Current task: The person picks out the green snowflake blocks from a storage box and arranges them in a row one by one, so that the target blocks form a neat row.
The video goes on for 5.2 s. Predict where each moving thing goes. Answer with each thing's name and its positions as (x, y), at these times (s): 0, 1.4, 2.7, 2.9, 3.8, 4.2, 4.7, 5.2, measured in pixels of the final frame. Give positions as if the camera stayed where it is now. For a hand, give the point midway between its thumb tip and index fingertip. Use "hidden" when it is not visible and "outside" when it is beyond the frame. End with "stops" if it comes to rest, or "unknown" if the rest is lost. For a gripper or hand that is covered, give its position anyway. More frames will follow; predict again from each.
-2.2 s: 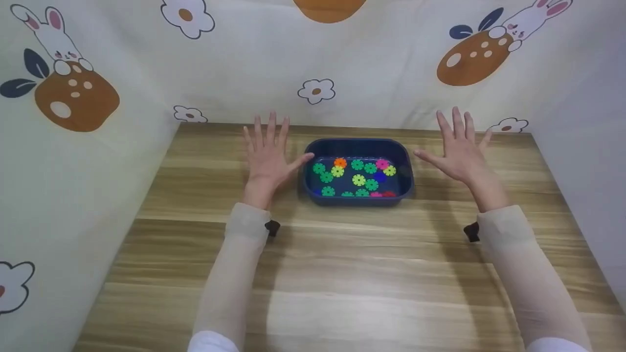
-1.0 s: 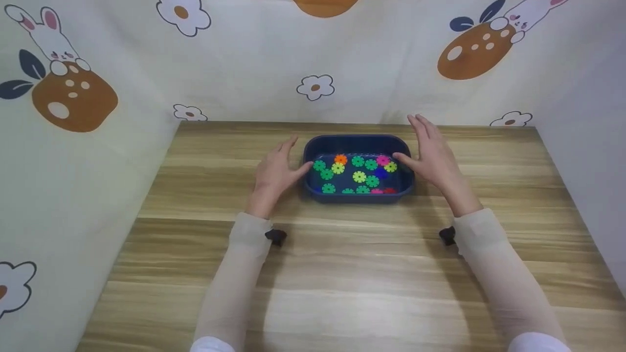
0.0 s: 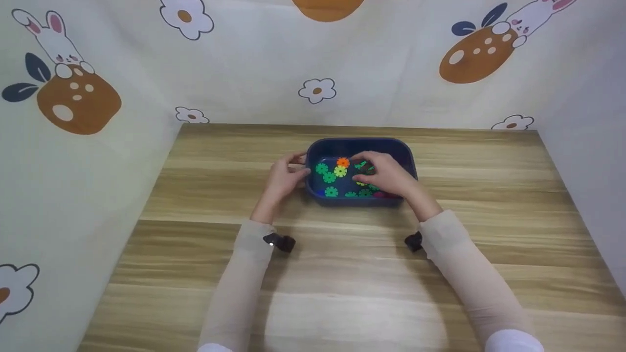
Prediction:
green snowflake block: (331, 193) (332, 193) (367, 144) (375, 140) (411, 133) (420, 135) (427, 141) (428, 148)
right hand: (347, 173) (332, 195) (368, 142) (377, 137) (414, 132) (422, 135) (431, 142) (432, 150)

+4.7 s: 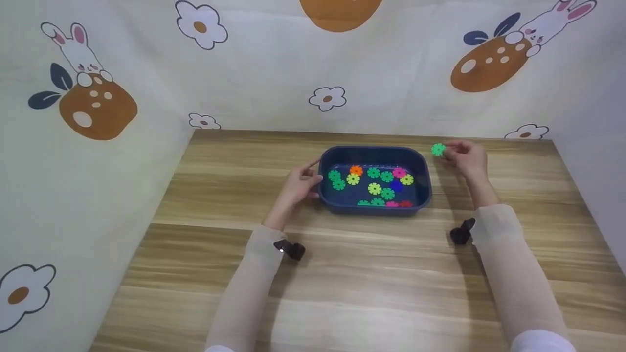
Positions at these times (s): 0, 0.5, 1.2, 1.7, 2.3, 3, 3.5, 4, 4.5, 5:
right hand: (442, 151) (443, 159) (445, 160) (447, 159) (443, 154) (427, 148) (399, 144) (361, 154) (335, 173) (333, 185)

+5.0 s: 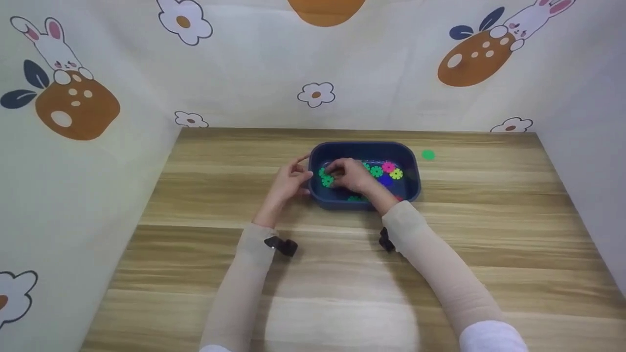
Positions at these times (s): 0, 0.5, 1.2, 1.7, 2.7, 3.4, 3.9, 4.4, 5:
green snowflake block: (327, 181) (325, 185) (324, 186) (323, 186) (325, 182) (328, 173) (338, 168) (355, 156) (388, 144)
right hand: (323, 181) (322, 187) (320, 188) (319, 187) (321, 182) (324, 174) (334, 168) (352, 157) (386, 145)

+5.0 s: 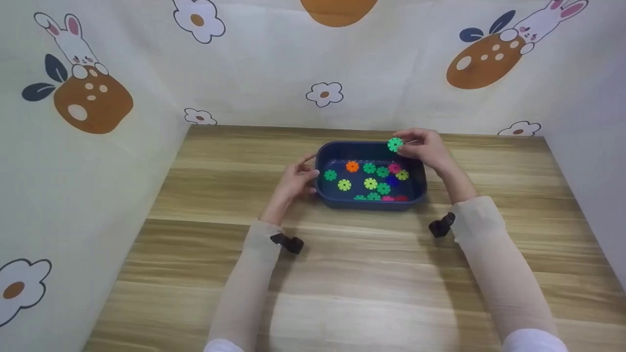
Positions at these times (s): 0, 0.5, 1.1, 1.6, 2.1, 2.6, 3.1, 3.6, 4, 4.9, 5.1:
green snowflake block: (395, 145) (425, 139) (448, 143) (453, 147) (452, 152) (450, 154) stops
right hand: (393, 145) (421, 141) (446, 145) (450, 150) (451, 155) (449, 158) (451, 160) (449, 159) (455, 157) (441, 146) (437, 145)

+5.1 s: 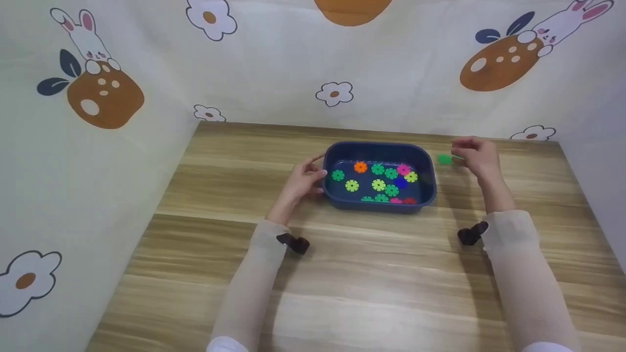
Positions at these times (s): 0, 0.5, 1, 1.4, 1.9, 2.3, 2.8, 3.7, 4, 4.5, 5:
right hand: (448, 148) (433, 147) (417, 146) (392, 150) (366, 154) (350, 160) (338, 164) (334, 176) stops

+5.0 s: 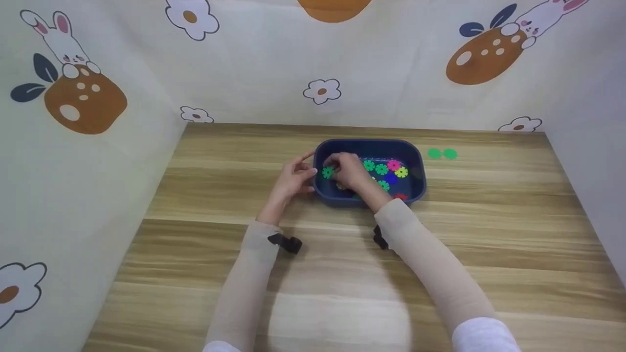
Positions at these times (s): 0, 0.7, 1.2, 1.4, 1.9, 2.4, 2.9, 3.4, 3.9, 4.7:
green snowflake block: (328, 172) (333, 166) (341, 157) (347, 153) (371, 142) (401, 133) (431, 128) (455, 129) (465, 135) (472, 142)
right hand: (324, 173) (329, 166) (339, 157) (345, 153) (370, 142) (401, 133) (430, 129) (454, 130) (463, 135) (471, 145)

